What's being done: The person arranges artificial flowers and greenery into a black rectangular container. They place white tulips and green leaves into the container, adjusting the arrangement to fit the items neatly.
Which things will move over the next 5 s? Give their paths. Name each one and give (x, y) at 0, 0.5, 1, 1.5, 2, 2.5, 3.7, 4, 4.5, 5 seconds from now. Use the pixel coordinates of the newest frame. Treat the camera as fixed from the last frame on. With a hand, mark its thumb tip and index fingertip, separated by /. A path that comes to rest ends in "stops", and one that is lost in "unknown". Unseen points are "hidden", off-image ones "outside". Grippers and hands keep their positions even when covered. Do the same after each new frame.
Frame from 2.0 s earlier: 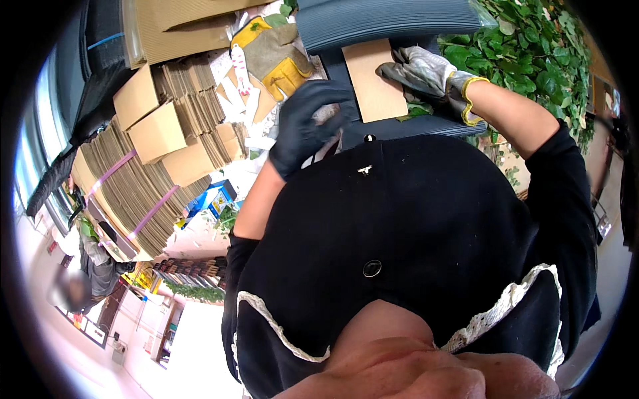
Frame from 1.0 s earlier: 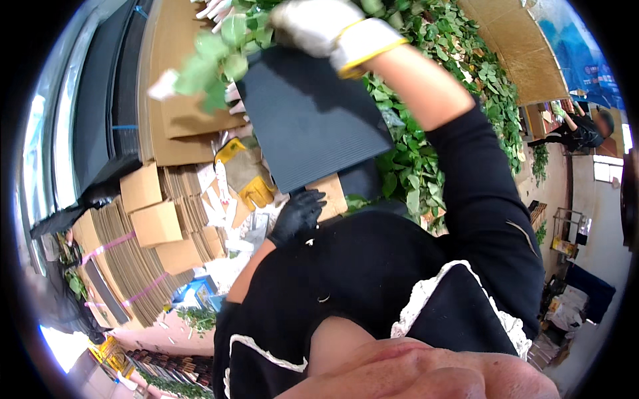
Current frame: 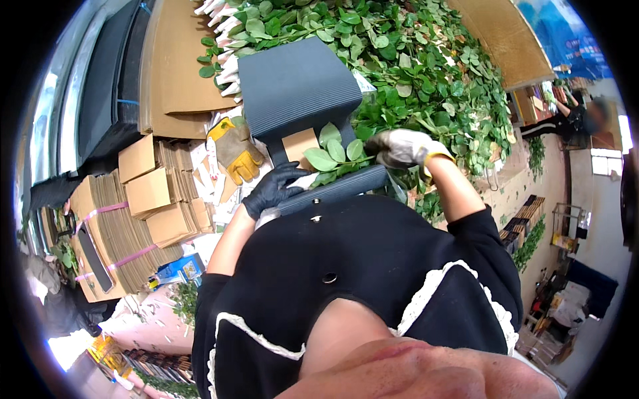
leafy pale rose: (344, 160) (325, 164) (323, 168) (350, 157) (350, 157) (350, 157) hidden hidden hidden hidden
pair of leafy pale roses: hidden hidden hidden hidden (351, 43) outside (367, 113) (347, 151) (326, 147) (329, 137)
left hand: (303, 189)/(307, 174) (296, 189)/(300, 178) (293, 186)/(294, 173) (305, 197)/(309, 180) (294, 190)/(295, 169) (297, 187)/(300, 170) (299, 155)/(282, 112) (276, 197)/(256, 160) (287, 183)/(283, 161) (309, 190)/(305, 159)
right hand: (381, 154)/(372, 144) (326, 174)/(319, 173) (325, 174)/(318, 171) (331, 40)/(323, 29) (385, 47)/(379, 31) outside (427, 95)/(407, 75) (395, 125)/(379, 116) (371, 133)/(360, 123) (315, 167)/(314, 158)

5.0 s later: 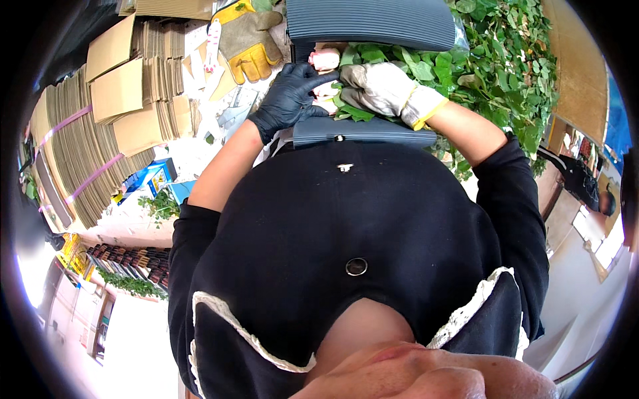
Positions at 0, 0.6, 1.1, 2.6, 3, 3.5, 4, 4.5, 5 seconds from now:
pair of leafy pale roses: (384, 68) (375, 81) (391, 85) (391, 85) (391, 85) (391, 85) (391, 85) (391, 85) hidden
pair of leafy pink roses: hidden hidden hidden outside outside outside outside (519, 89) (386, 73)
white mesh bud sleeve: hidden hidden hidden outside outside (193, 84) hidden hidden hidden
white mesh bud sleeve: hidden hidden hidden outside outside outside (222, 101) hidden hidden
left hand: (329, 114)/(338, 77) (326, 110)/(336, 85) (324, 102)/(331, 89) outside outside (208, 105)/(187, 69) (226, 118)/(218, 122) (323, 92)/(330, 65) (331, 98)/(331, 73)
right hand: (349, 93)/(350, 81) (345, 77)/(347, 73) (462, 42)/(461, 30) outside outside outside unknown

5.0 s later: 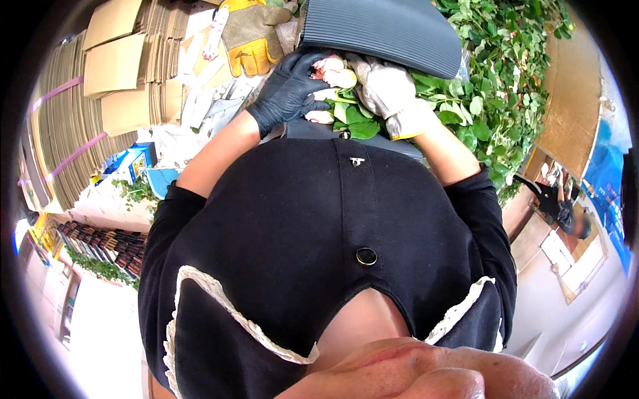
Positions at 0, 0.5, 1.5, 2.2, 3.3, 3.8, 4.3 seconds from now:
black corrugated wrapping sheet: (379, 35) (379, 35) (379, 35) (379, 35) (379, 35) (399, 21) (377, 71)
pair of leafy pink roses: (384, 88) (419, 106) (377, 98) (370, 100) (375, 91) (382, 88) hidden
left hand: (326, 102)/(331, 78) (327, 90)/(338, 62) (326, 95)/(332, 67) (329, 90)/(339, 65) (322, 108)/(330, 79) (321, 98)/(332, 71) (309, 90)/(310, 65)
right hand: (358, 80)/(349, 55) (404, 104)/(411, 93) (356, 70)/(350, 55) (347, 105)/(346, 98) (341, 82)/(342, 66) (480, 14)/outside (327, 120)/(302, 91)

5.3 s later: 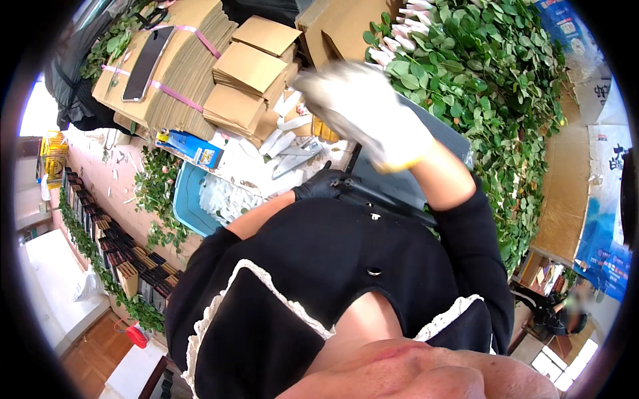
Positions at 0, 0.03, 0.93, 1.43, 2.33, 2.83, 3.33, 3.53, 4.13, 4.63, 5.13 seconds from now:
brown cardboard strip: (250, 68) (250, 68) (248, 61) (448, 215) (392, 165) (405, 151) stops
black corrugated wrapping sheet: (399, 180) (390, 172) (369, 178) (391, 169) (427, 161) stops
leafy rose with white sleeve: hidden hidden hidden hidden hidden hidden hidden (558, 169) (415, 198) stops
leafy rose with white sleeve: hidden hidden hidden hidden hidden hidden hidden hidden hidden (456, 119) (472, 70)
left hand: (342, 193)/(355, 182) (344, 192)/(357, 181) (339, 186)/(346, 180) (341, 183)/(350, 179) (378, 182)/(403, 157) (353, 192)/(365, 186) (362, 183)/(368, 182) (367, 179)/(375, 178) (356, 190)/(370, 184) (353, 190)/(370, 186) (351, 190)/(367, 181)
right hand: (324, 111)/(309, 90) (306, 89)/(284, 69) (279, 73)/(262, 71) (447, 221)/(447, 198) (392, 171)/(399, 178) (451, 97)/(450, 91) (556, 107)/(553, 102) (575, 145)/(573, 144) (486, 130)/(484, 120) (476, 136)/(474, 126) (495, 94)/(496, 94)

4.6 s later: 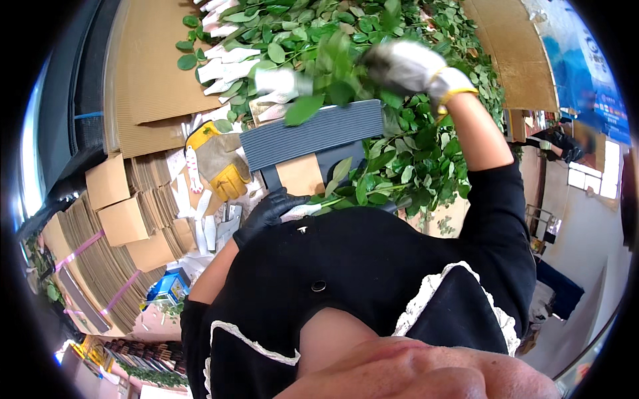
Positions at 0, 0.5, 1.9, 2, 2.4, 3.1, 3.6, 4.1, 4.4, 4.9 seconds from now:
leafy rose with white sleeve: (334, 75) (306, 8) (344, 175) (344, 176) (343, 187) (343, 187) hidden hidden hidden hidden
leafy rose with white sleeve: hidden hidden hidden hidden (280, 54) (242, 42) (355, 173) stops
left hand: (295, 219)/(306, 202) (293, 222)/(299, 203) (290, 205)/(273, 159) (287, 207)/(270, 167) (298, 215)/(302, 197) (293, 214)/(293, 183) (294, 216)/(294, 186) (294, 213)/(302, 196) (295, 207)/(296, 176) (293, 203)/(290, 170)
right hand: (373, 72)/(363, 59) (360, 10)/(361, 8) (394, 178)/(391, 170) (401, 172)/(398, 162) (319, 49)/(309, 42) (308, 5)/outside (410, 165)/(403, 156) (353, 25)/(336, 14) (356, 32)/(345, 25) (332, 39)/(331, 36)

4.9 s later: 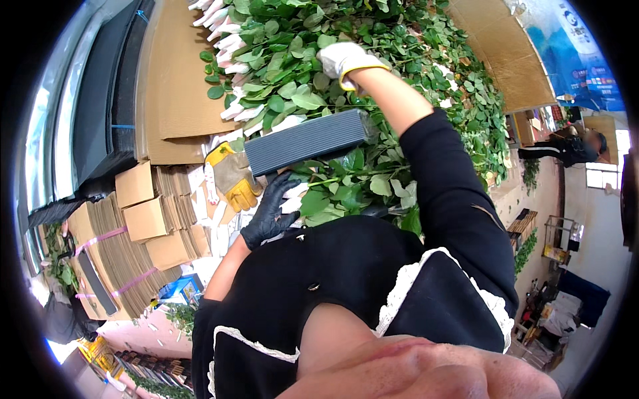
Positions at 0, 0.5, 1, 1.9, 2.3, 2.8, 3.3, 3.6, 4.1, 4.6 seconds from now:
leafy rose with white sleeve: (290, 85) (280, 70) (251, 22) (285, 101) hidden hidden hidden hidden hidden hidden
leafy rose with white sleeve: hidden hidden hidden hidden (274, 84) (254, 93) (293, 74) (329, 61) (398, 43) (347, 53)
left hand: (300, 213)/(296, 182) (300, 211)/(298, 180) (302, 207)/(301, 176) (292, 210)/(292, 181) (301, 215)/(296, 181) (302, 214)/(298, 184) (302, 209)/(300, 177) (230, 172)/(229, 163) (240, 130)/(239, 123) (241, 62)/(244, 46)
right hand: (331, 66)/(330, 63) (331, 49)/(325, 47) outside (343, 69)/(331, 57) (349, 62)/(346, 55) (232, 121)/(232, 98) outside outside outside unknown

